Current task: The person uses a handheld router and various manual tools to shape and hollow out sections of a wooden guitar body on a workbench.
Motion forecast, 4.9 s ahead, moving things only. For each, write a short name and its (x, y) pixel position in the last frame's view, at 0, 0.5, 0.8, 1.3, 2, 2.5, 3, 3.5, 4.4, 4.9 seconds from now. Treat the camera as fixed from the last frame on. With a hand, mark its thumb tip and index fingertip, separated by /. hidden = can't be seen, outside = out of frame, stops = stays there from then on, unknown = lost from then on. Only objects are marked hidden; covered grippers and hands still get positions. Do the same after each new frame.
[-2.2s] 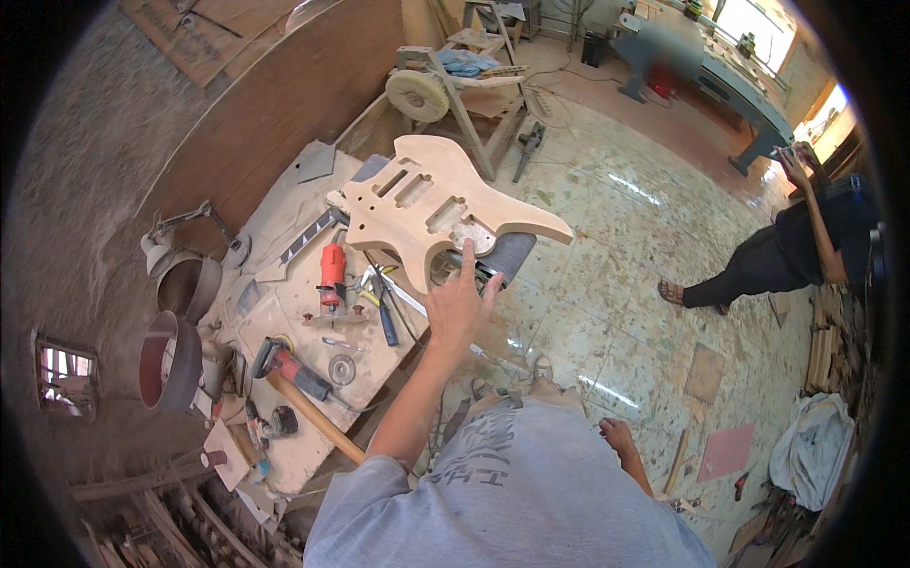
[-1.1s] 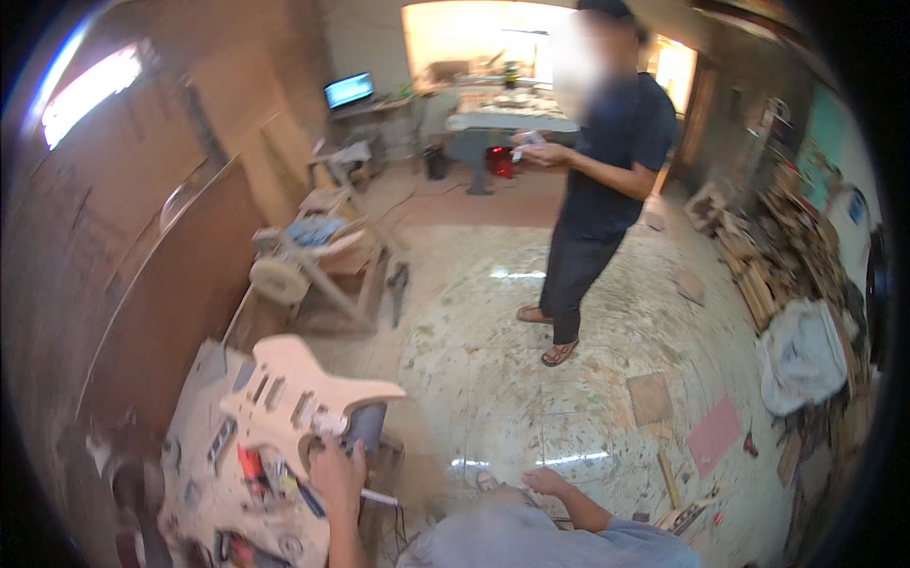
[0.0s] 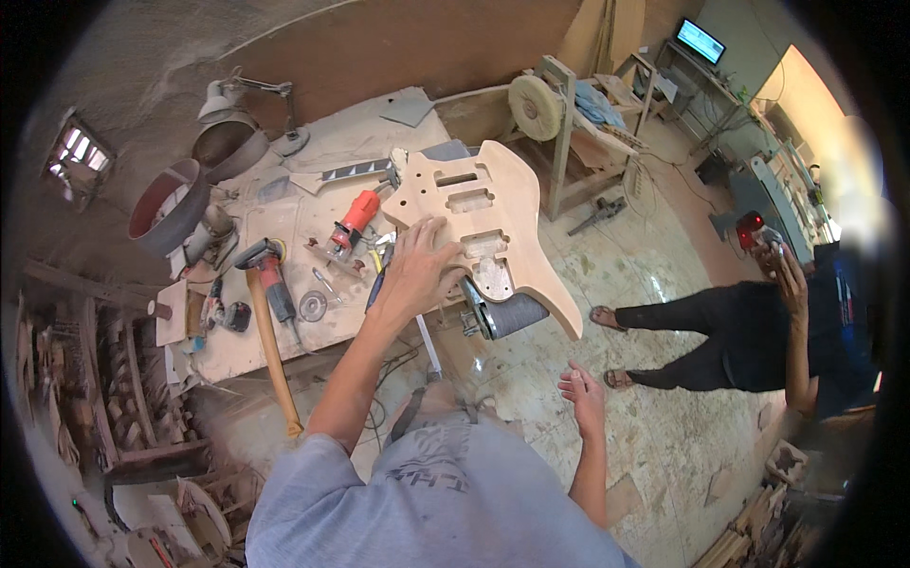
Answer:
black guitar pickup: hidden hidden hidden hidden hidden (500, 210) (500, 210) (493, 216) (497, 243) (486, 236)
left hand: (460, 273)/(459, 253) (460, 281)/(467, 259) (426, 265)/(427, 238) (422, 273)/(417, 260) (430, 272)/(424, 254) (429, 267)/(421, 246) (425, 255)/(418, 236) (456, 238)/(455, 209) (470, 267)/(473, 228) (451, 247)/(464, 225)
right hand: (575, 372)/(570, 364) (585, 380)/(582, 374) (611, 330)/(605, 324) (595, 308)/(585, 302) (662, 338)/(653, 329) (603, 290)/(600, 279) (524, 241)/(531, 208) (511, 242)/(516, 212) (512, 226)/(510, 246) (513, 255)/(512, 240)

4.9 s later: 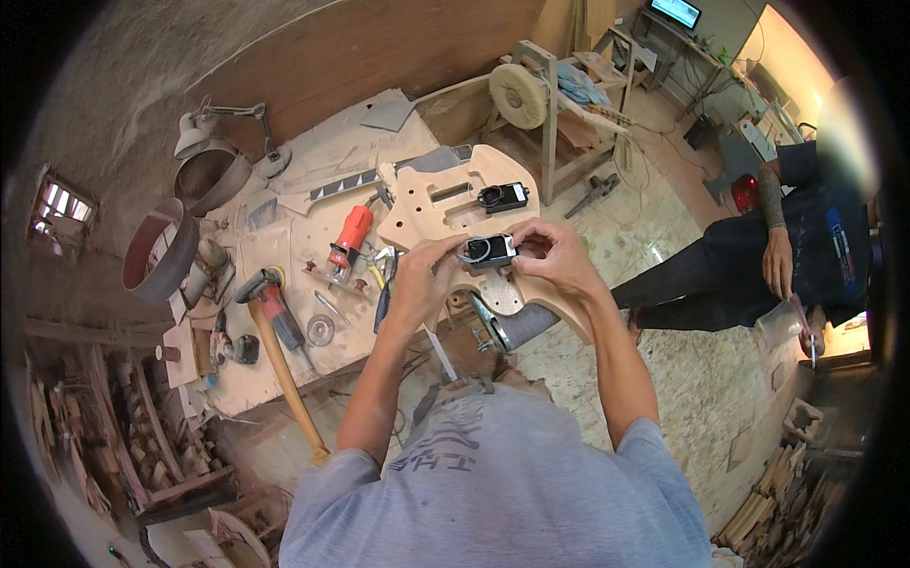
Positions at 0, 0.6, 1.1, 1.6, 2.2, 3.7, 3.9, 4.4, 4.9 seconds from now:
black guitar pickup: (489, 251) (485, 259) (488, 256) (490, 255) (488, 253) (489, 260) (492, 262) (507, 252) (512, 249)
left hand: (453, 262)/(464, 239) (458, 279)/(463, 249) (469, 283)/(462, 230) (468, 278)/(461, 222) (468, 280)/(458, 224) (461, 254)/(466, 237) (463, 248)/(467, 233) (477, 250)/(477, 229) (506, 284)/(504, 262)
right hand: (518, 264)/(515, 248) (517, 262)/(511, 249) (525, 252)/(518, 235) (514, 250)/(512, 247) (524, 236)/(518, 233) (508, 260)/(500, 245) (511, 280)/(494, 248) (526, 264)/(516, 238) (529, 254)/(517, 240)

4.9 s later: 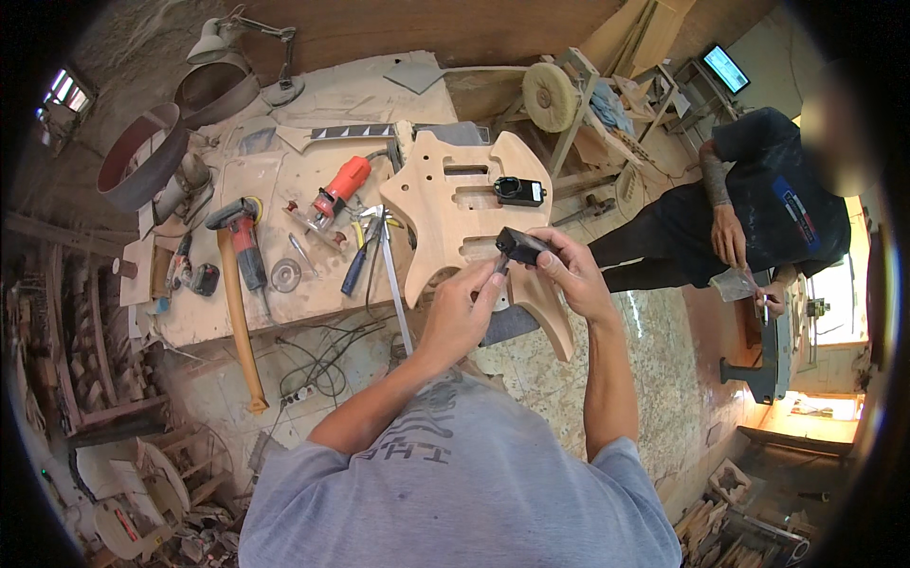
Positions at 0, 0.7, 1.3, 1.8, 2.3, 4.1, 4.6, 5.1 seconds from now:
black guitar pickup: (522, 247) (491, 248) (488, 248) (488, 251) (488, 257) (479, 257) (518, 251) (655, 301)
left hand: (500, 279)/(503, 255) (505, 310)/(487, 279) (503, 324)/(490, 283) (428, 265)/(424, 237) (469, 280)/(471, 243) (454, 284)/(456, 245) (416, 256)/(410, 225) (352, 265)/(350, 253)
right hand: (534, 256)/(522, 238) (496, 264)/(497, 232) (498, 266)/(496, 235) (499, 272)/(495, 234) (505, 275)/(501, 230) (518, 267)/(509, 234) (536, 276)/(537, 234) (656, 320)/(657, 304)

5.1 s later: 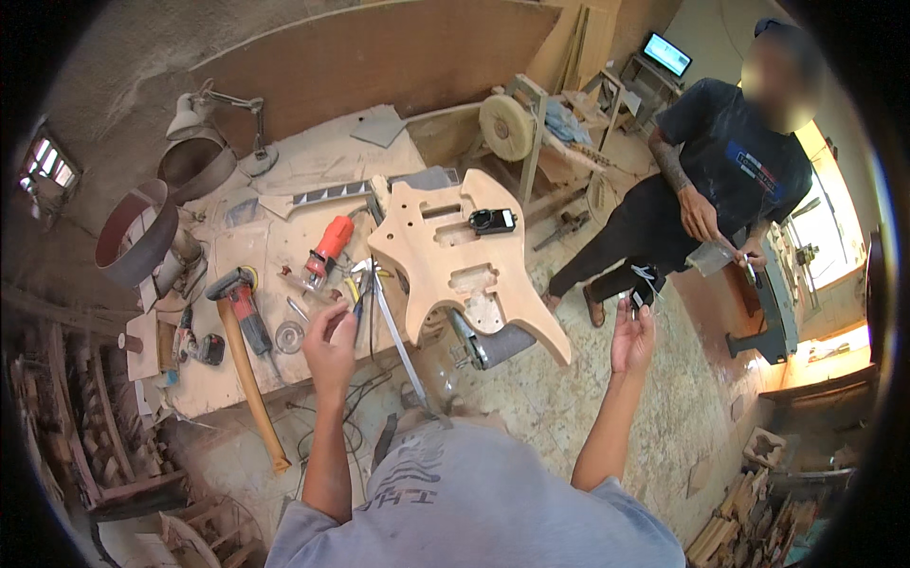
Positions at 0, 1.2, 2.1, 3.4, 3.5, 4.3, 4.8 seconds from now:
orange handheld trim router: (328, 247) (328, 247) (328, 247) (328, 247) (332, 239) (335, 243) (273, 288)
black guitar pickup: (493, 222) (291, 343) (278, 348) (687, 350) (676, 364) (686, 402) hidden
left hand: (353, 315)/(349, 304) (302, 339)/(293, 342) (266, 351)/(281, 345) (337, 256)/(316, 247) (340, 256)/(321, 255) (339, 261)/(325, 256) (287, 316)/(274, 295)
right hand: (644, 311)/(642, 296) (570, 369)/(564, 367) (501, 445)/(508, 452) (684, 377)/(691, 363) (675, 384)/(688, 369) (680, 417)/(692, 408) (664, 372)/(666, 361)

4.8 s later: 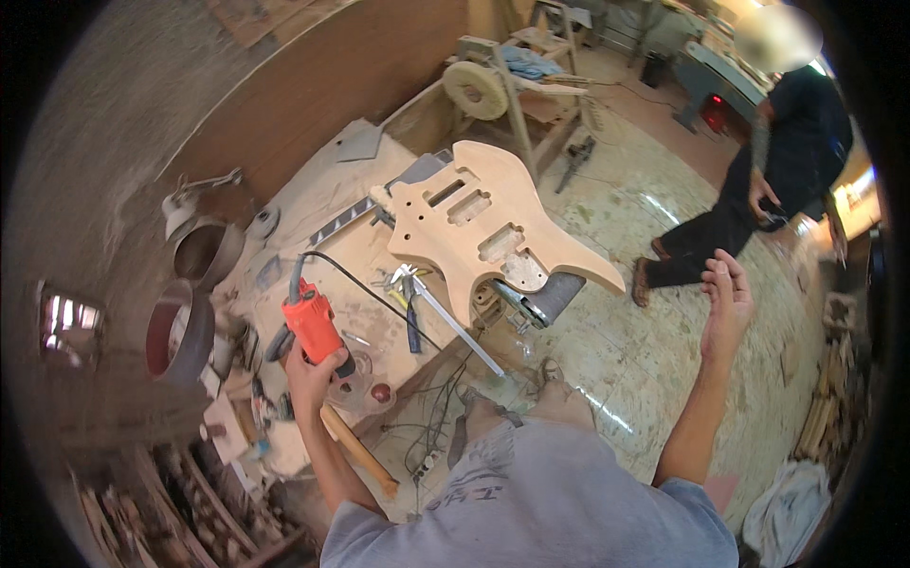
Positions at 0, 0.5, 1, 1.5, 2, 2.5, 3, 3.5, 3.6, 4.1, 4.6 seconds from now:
orange handheld trim router: (317, 332) (460, 528) (701, 394) (670, 166) (522, 159) (480, 175) (490, 177) (489, 175) (485, 174) (486, 173) (494, 167)
left hand: (341, 352)/(323, 338) (486, 514)/(418, 490) (663, 416)/(643, 373) (487, 328)/(447, 294) (479, 286)/(431, 255) (476, 259)/(443, 216) (479, 258)/(458, 224) (493, 255)/(467, 246) (499, 251)/(475, 244) (488, 263)/(454, 233) (511, 259)/(467, 213)
right hand: (718, 267)/(716, 254) (611, 454)/(567, 429) (665, 405)/(643, 325) (646, 176)/(614, 116) (484, 182)/(476, 142) (465, 209)/(456, 166) (464, 214)/(461, 165) (462, 210)/(465, 145) (460, 208)/(466, 143) (455, 206)/(465, 143) (462, 197)/(481, 142)

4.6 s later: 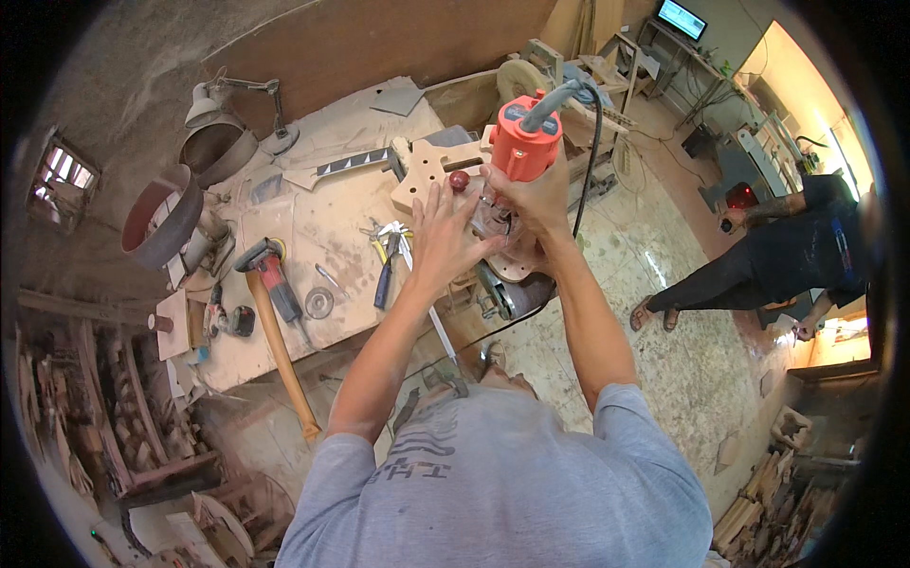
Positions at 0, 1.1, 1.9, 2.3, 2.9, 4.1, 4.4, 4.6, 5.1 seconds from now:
left hand: (503, 247)/(478, 191) (509, 245)/(478, 191) (510, 235)/(481, 178) (495, 224)/(479, 168) (476, 222)/(483, 178) (530, 96)/(542, 85) (530, 100)/(546, 94) (533, 92)/(548, 85) (466, 203)/(464, 174)
right hand: (482, 168)/(517, 128) (486, 163)/(526, 115) (486, 167)/(521, 120) (488, 167)/(518, 122) (484, 173)/(519, 122) (491, 186)/(506, 148) (494, 181)/(507, 163) (493, 183)/(505, 164) (497, 187)/(510, 138)

